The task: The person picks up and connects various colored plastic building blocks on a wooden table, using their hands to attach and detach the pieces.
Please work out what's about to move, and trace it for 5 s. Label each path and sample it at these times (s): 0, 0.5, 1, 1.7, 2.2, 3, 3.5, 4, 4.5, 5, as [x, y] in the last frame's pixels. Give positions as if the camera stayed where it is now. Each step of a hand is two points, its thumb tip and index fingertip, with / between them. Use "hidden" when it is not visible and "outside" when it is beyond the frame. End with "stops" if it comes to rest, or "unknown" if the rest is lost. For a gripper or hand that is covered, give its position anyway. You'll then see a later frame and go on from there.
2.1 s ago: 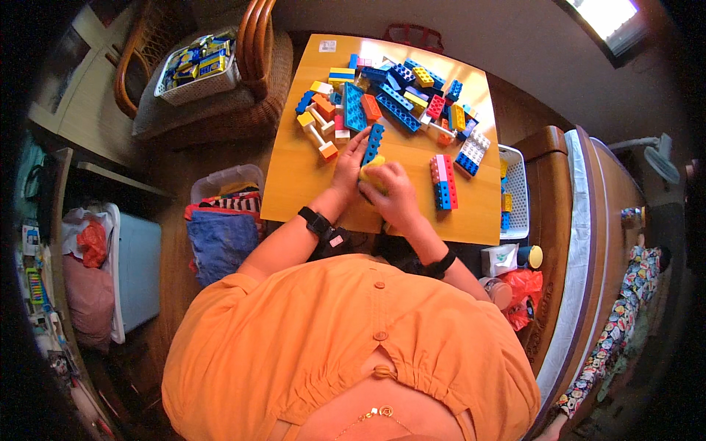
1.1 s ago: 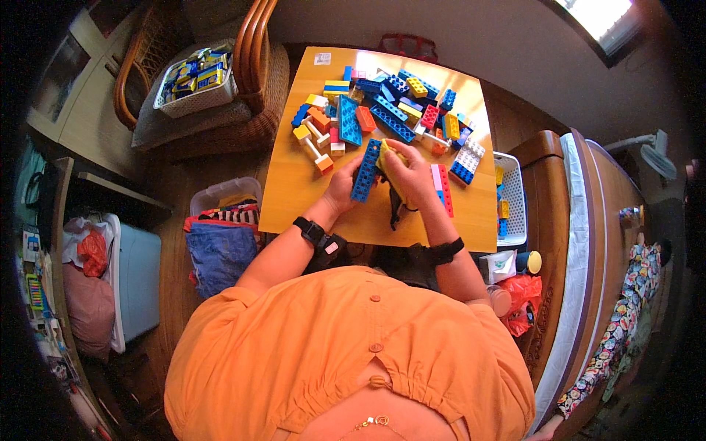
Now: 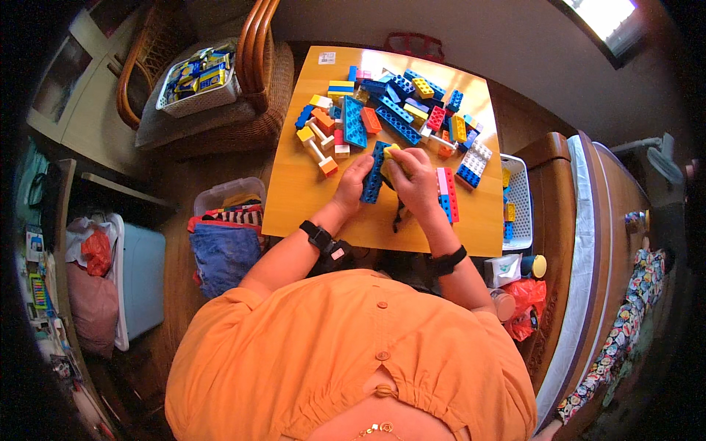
long blue brick: [375, 173] [372, 168] [373, 169] [368, 165] [453, 173] [416, 181] [421, 188] [402, 170] [405, 186] [408, 187]
yellow cloth with black trim: [390, 154] [382, 164] [385, 170] [392, 170] [407, 194] [423, 148] [428, 165] [392, 132] [412, 162] [403, 173]
left hand: [367, 157]/[380, 155] [364, 152]/[378, 150] [364, 154]/[378, 154] [358, 150]/[369, 146] [414, 193]/[414, 173] [420, 156]/[423, 143] [420, 171]/[425, 159] [399, 138]/[395, 131] [408, 161]/[406, 151] [399, 163]/[404, 155]
right hand: [393, 163]/[395, 154] [382, 181]/[382, 170] [383, 187]/[384, 179] [391, 181]/[395, 170] [440, 176]/[443, 170] [427, 170]/[413, 178] [426, 168]/[415, 173] [404, 179]/[404, 166] [392, 187]/[399, 178] [395, 185]/[405, 178]

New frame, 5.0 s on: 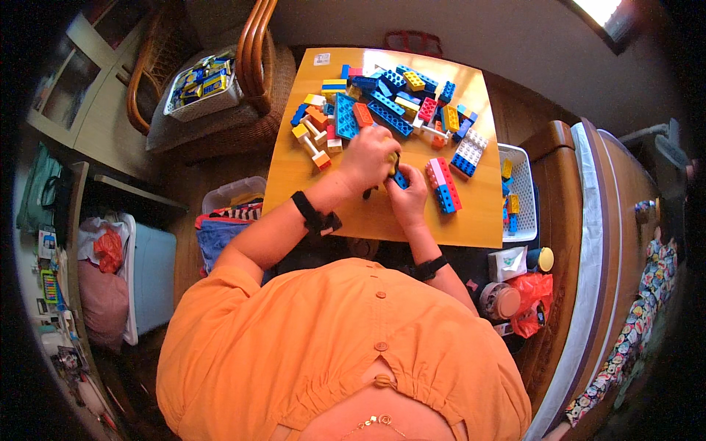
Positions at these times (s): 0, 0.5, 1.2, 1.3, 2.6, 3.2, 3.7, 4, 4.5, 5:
long blue brick: [399, 178] [415, 155] [420, 160] [413, 159] [373, 162] [375, 167] [369, 163] [372, 159] [363, 156] [357, 153]
yellow cloth with black trim: [392, 163] [401, 166] [392, 187] [390, 188] [398, 151] [390, 149] [388, 153] [381, 167] [372, 192] [378, 186]
left hand: [388, 154]/[391, 146] [404, 179]/[407, 165] [402, 193]/[407, 173] [398, 172]/[404, 161] [376, 150]/[386, 146] [380, 157]/[384, 143] [366, 146]/[378, 148] [363, 142]/[374, 141] [348, 141]/[360, 142] [341, 136]/[361, 144]
right hand: [386, 177]/[396, 169] [422, 158]/[411, 158] [421, 163]/[419, 163] [405, 163]/[407, 160] [387, 153]/[397, 141] [386, 153]/[393, 139] [384, 159]/[386, 144] [377, 175]/[379, 160] [367, 204]/[367, 189] [373, 194]/[374, 180]

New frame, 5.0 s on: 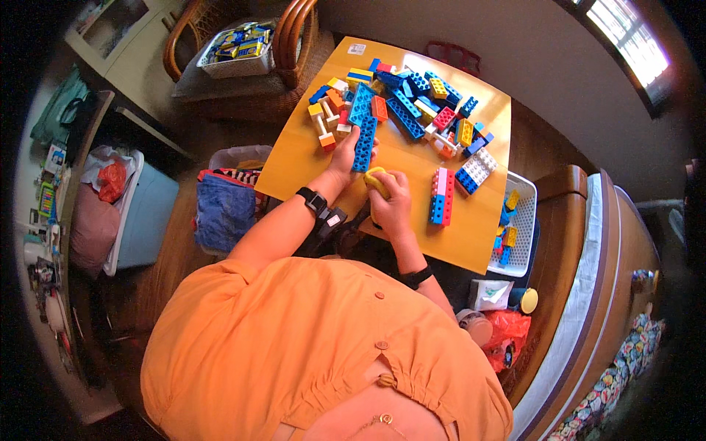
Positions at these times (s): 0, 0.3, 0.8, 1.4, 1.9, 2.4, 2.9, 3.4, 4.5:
long blue brick: [365, 144] [367, 144] [373, 147] [446, 191] [511, 215] [518, 233] [511, 229] stops
yellow cloth with black trim: [376, 181] [374, 178] [397, 179] [397, 179] [397, 179] [397, 179] [397, 179] [397, 179] [383, 131]
red, pink and blue brick stack: [441, 196] [441, 196] [441, 196] [437, 190] [502, 205] [507, 237] [497, 240] stops
long blue brick: [405, 117] [405, 117] [405, 117] [405, 117] [405, 117] [405, 117] [404, 119] [409, 128] [369, 164]
left hand: [354, 125]/[372, 138] [363, 129]/[377, 140] [378, 144]/[387, 144] [372, 137]/[388, 138] [364, 137]/[377, 138] [369, 137]/[382, 139] [370, 138]/[384, 140] stops
right hand: [370, 188]/[374, 174] [372, 186]/[374, 172] [366, 171]/[390, 151] [442, 202]/[459, 193] [490, 220]/[514, 212] [513, 235]/[532, 235] [409, 143]/[417, 130] [412, 141]/[422, 139] [372, 147]/[381, 134]

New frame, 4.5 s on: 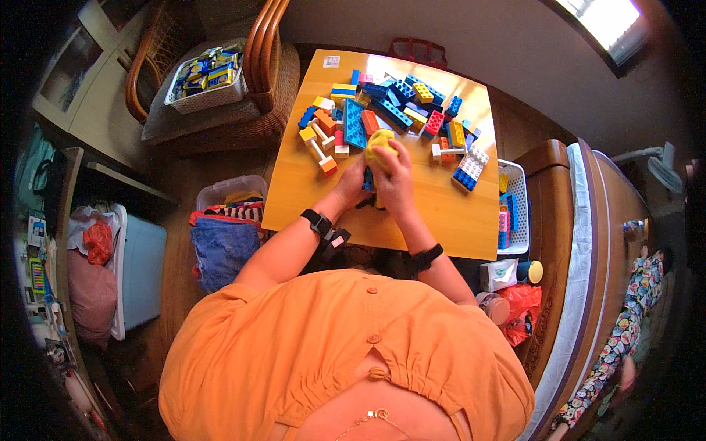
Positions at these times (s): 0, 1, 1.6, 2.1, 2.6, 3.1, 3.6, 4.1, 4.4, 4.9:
yellow cloth with black trim: [381, 147] [369, 182] [415, 172] [377, 194] [383, 168] [418, 172] [402, 174] [388, 203] [383, 154] [373, 205]
long blue brick: [368, 179] [373, 156] [379, 178] [368, 164] [373, 166] [380, 177] [372, 171] [368, 165] stops
left hand: [363, 151]/[381, 152] [361, 150]/[372, 158] [384, 173]/[392, 160] [360, 153]/[374, 153] [368, 153]/[379, 147] [384, 177]/[389, 157] [366, 159]/[382, 164] [361, 151]/[378, 152] [363, 154]/[375, 159] [358, 150]/[373, 154]
right hand: [371, 163]/[377, 149] [367, 197]/[368, 182] [404, 153]/[404, 148] [371, 193]/[377, 181] [375, 178]/[383, 166] [410, 162]/[419, 153] [396, 156]/[398, 152] [379, 194]/[384, 182] [378, 158]/[383, 144] [371, 220]/[366, 205]

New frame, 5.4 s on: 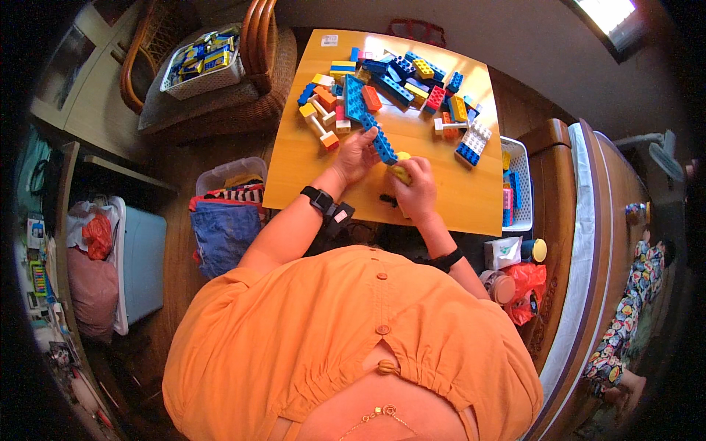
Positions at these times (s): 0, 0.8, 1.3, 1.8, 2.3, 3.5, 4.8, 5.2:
yellow cloth with black trim: [400, 168] [413, 154] [372, 161] [390, 166] [405, 163] [411, 149] [382, 136] [384, 179]
long blue brick: [378, 140] [375, 141] [369, 134] [369, 141] [367, 142] [379, 158] [370, 149] [377, 147]
left hand: [373, 128]/[378, 128] [369, 127]/[381, 133] [359, 122]/[372, 123] [358, 123]/[373, 128] [356, 124]/[378, 128] [382, 139]/[393, 135] [367, 128]/[372, 118] [384, 141]/[378, 121]
right hand: [391, 176]/[395, 165] [408, 140]/[417, 134] [370, 174]/[369, 161] [384, 177]/[387, 165] [400, 154]/[406, 145] [394, 142]/[404, 130] [375, 145]/[380, 128] [383, 189]/[382, 171]

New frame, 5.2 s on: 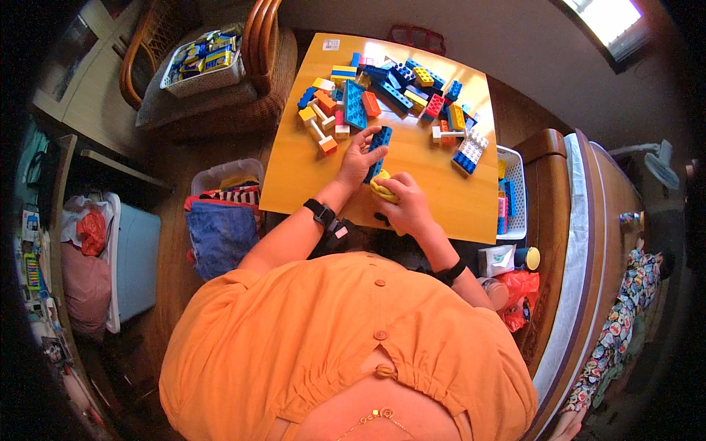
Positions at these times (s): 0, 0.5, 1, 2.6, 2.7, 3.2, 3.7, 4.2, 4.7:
yellow cloth with black trim: [383, 185] [415, 163] [381, 183] [407, 159] [396, 146] [403, 164] [410, 183] stops
long blue brick: [377, 153] [382, 169] [368, 148] [371, 154] [373, 158] [379, 153] [496, 154] [504, 173] [511, 192]
left hand: [385, 148]/[379, 128] [393, 164]/[398, 147] [361, 133]/[378, 136] [369, 135]/[384, 147] [371, 137]/[385, 148] [372, 136]/[380, 134] stops
right hand: [382, 195]/[382, 178] [400, 149]/[409, 139] [369, 175]/[376, 161] [397, 145]/[406, 135] [385, 146]/[393, 135] [388, 174]/[399, 159] [483, 169]/[483, 167] [487, 173]/[500, 163] [455, 188]/[466, 176]

